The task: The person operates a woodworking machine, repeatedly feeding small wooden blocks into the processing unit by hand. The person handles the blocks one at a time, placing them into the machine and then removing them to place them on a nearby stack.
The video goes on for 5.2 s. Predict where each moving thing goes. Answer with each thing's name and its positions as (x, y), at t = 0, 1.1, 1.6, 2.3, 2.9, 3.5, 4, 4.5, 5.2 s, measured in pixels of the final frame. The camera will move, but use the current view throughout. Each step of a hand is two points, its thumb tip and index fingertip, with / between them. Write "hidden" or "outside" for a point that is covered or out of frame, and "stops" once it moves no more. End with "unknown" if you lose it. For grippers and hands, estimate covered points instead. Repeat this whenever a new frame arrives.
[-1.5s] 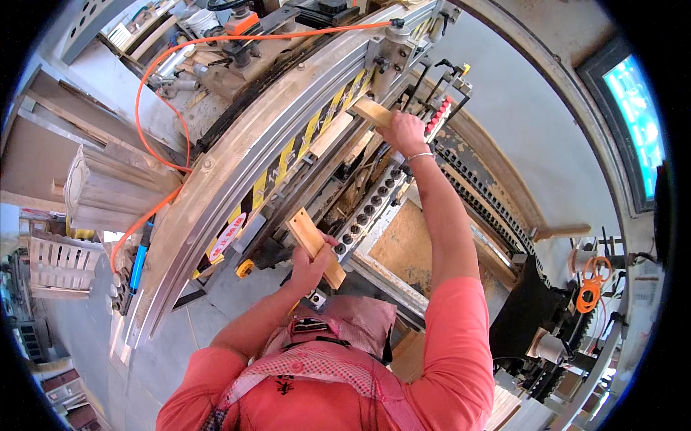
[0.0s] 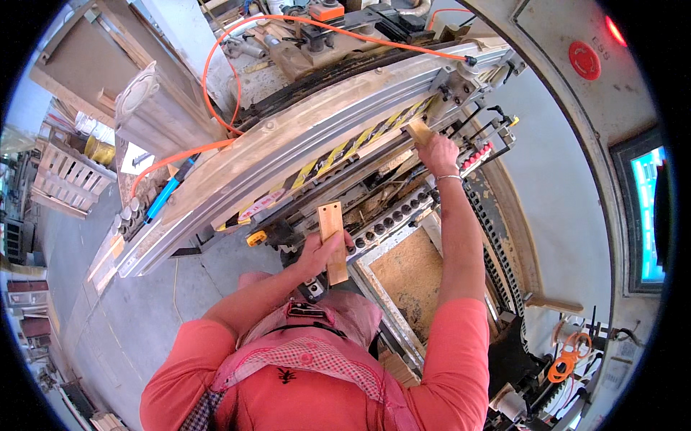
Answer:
small drilled wooden block: (334, 242) (347, 259) (348, 259) (349, 256) (349, 257) (347, 257) (345, 257) (345, 258) (352, 256)
left hand: (338, 233)/(346, 241) (355, 263)/(359, 259) (357, 264)/(361, 254) (358, 264)/(362, 256) (359, 261)/(362, 252) (357, 261)/(362, 253) (354, 261)/(359, 261) (353, 261)/(359, 254) (362, 263)/(366, 257)

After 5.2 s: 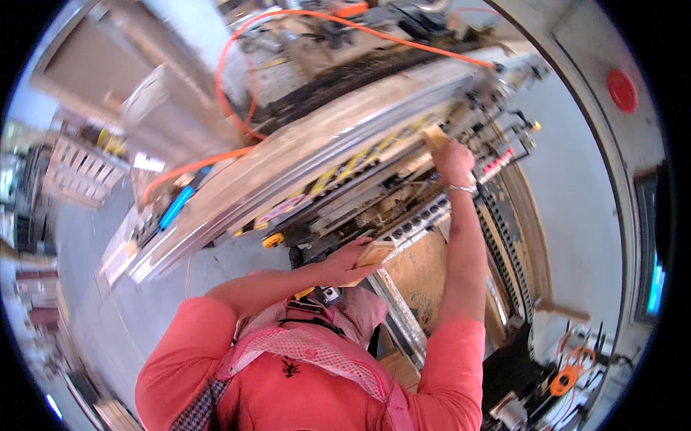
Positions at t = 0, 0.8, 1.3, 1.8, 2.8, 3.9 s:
small drilled wooden block: (368, 261) (198, 220) (217, 178) hidden hidden hidden
small drilled wooden block: (443, 147) (446, 164) stops
small wooden block: hidden hidden hidden hidden outside (474, 235)
left hand: (378, 268)/(382, 262) (192, 220)/(192, 212) (212, 179)/(214, 179) (216, 167)/(215, 161) (265, 243)/(270, 236) (290, 261)/(295, 256)
right hand: (433, 151)/(447, 151) (420, 214)/(435, 204) (404, 323)/(412, 317) (370, 337)/(384, 334) outside (469, 255)/(483, 252)

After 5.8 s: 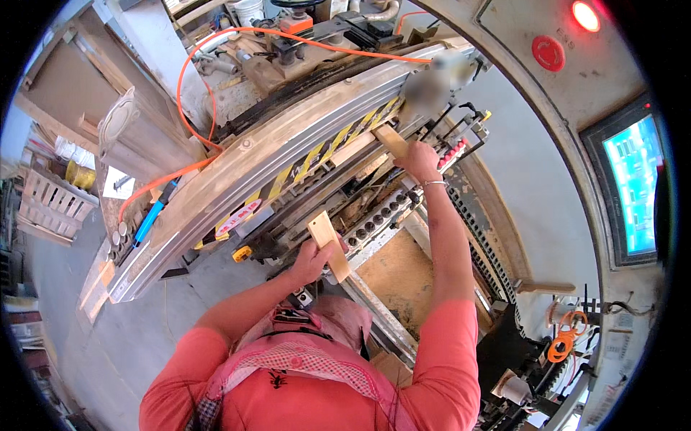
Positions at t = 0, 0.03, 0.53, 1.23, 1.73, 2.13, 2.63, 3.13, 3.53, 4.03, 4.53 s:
small drilled wooden block: (329, 247) (330, 247) (331, 247) (331, 248) (353, 257) (361, 281) (348, 289) (321, 326) (269, 347) (266, 352) (265, 354)
small wooden block: (397, 147) (397, 147) (396, 149) (396, 149) (400, 146) (406, 142) (407, 136) (402, 153) stops
left hand: (332, 246)/(340, 244) (333, 246)/(340, 244) (333, 243)/(340, 243) (334, 244)/(342, 241) (357, 269)/(355, 266) (352, 298)/(352, 288) (338, 308)/(334, 301) (308, 339)/(311, 333) (267, 341)/(278, 347) (273, 345)/(281, 352) (258, 273)/(252, 268)
right hand: (398, 164)/(412, 156) (397, 162)/(411, 155) (393, 160)/(406, 153) (394, 157)/(408, 154) (395, 156)/(412, 154) (400, 154)/(417, 148) (400, 147)/(417, 138) (342, 285)/(340, 288) (266, 368)/(270, 359) (261, 369)/(262, 366) (259, 372)/(259, 372)

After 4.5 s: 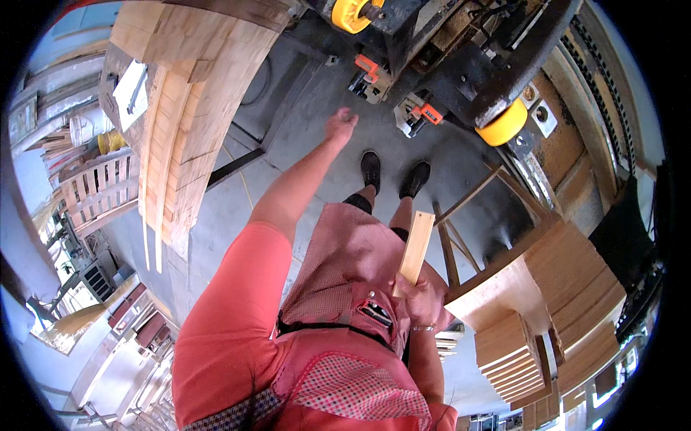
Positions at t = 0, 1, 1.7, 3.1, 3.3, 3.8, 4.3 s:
small drilled wooden block: (415, 252) (411, 248) (409, 247) (529, 121) (518, 131) (571, 59) (566, 54)
left hand: (359, 117)/(348, 112) (361, 101)/(350, 89) (362, 101)/(351, 88) (407, 159)/(412, 126) (530, 178)/(541, 139) (589, 82)/(581, 56) (582, 80)/(576, 52)
right hand: (398, 276)/(397, 275) (394, 272)/(393, 270) (391, 271)/(391, 269) (516, 186)/(550, 190) (492, 201)/(536, 193) unknown

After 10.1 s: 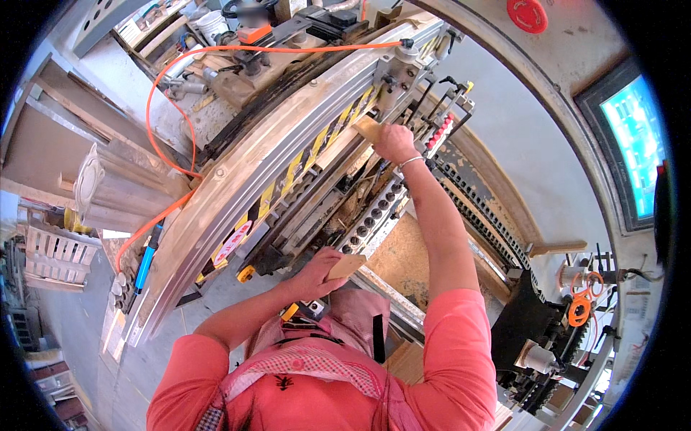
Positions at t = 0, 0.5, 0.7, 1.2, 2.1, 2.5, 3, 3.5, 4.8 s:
small drilled wooden block: (344, 267) (344, 270) (344, 270) (343, 268) (211, 317) (169, 244) (182, 226) (185, 223) hidden
small wooden block: (379, 135) (384, 131) (384, 130) (382, 130) (375, 136) (376, 163) stops
left hand: (345, 281)/(346, 267) (343, 283)/(346, 268) (345, 282)/(347, 268) (345, 281)/(345, 266) (210, 320)/(208, 313) (169, 248)/(168, 240) (177, 230)/(178, 223) (180, 226)/(181, 226) (224, 295)/(225, 285)
right hand: (377, 144)/(387, 137) (381, 142)/(392, 133) (382, 141)/(391, 135) (381, 139)/(389, 134) (388, 135)/(396, 115) (386, 245)/(393, 231) (399, 324)/(405, 314) (398, 357)/(407, 351) (473, 389)/(488, 389)

